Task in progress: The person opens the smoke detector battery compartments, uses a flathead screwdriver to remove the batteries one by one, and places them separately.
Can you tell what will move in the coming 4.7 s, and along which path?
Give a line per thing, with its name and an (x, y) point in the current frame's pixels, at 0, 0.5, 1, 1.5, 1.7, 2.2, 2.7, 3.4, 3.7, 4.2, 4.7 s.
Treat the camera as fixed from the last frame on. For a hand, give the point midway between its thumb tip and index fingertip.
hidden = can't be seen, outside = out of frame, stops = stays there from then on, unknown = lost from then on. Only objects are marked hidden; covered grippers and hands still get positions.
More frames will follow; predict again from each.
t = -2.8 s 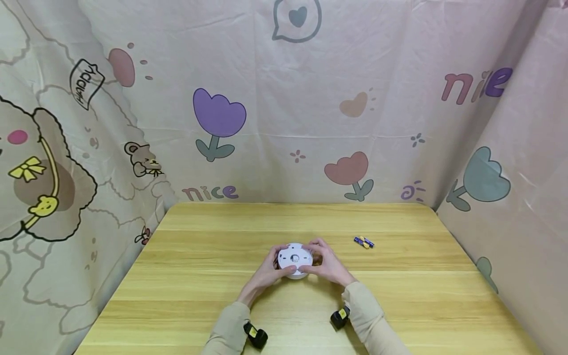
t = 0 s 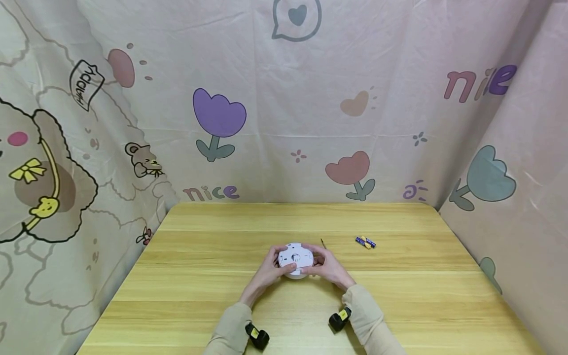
right hand: (297, 261) (298, 261) (298, 261) (298, 261) (298, 261) (298, 261) (298, 261) (300, 255) (302, 250) (302, 259) (304, 256)

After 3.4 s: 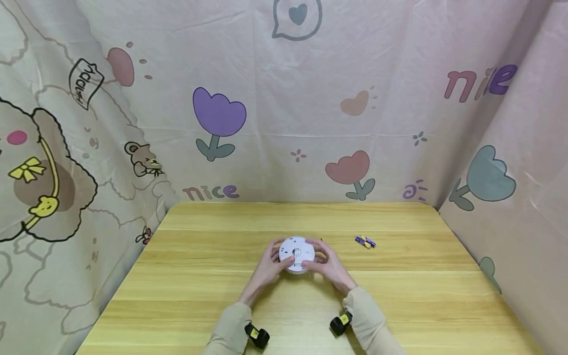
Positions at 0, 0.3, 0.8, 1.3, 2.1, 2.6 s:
left hand: (283, 251) (281, 250) (279, 258) (278, 255) (278, 256) (279, 263)
right hand: (300, 255) (302, 249) (302, 259) (304, 256) (306, 259) (304, 267)

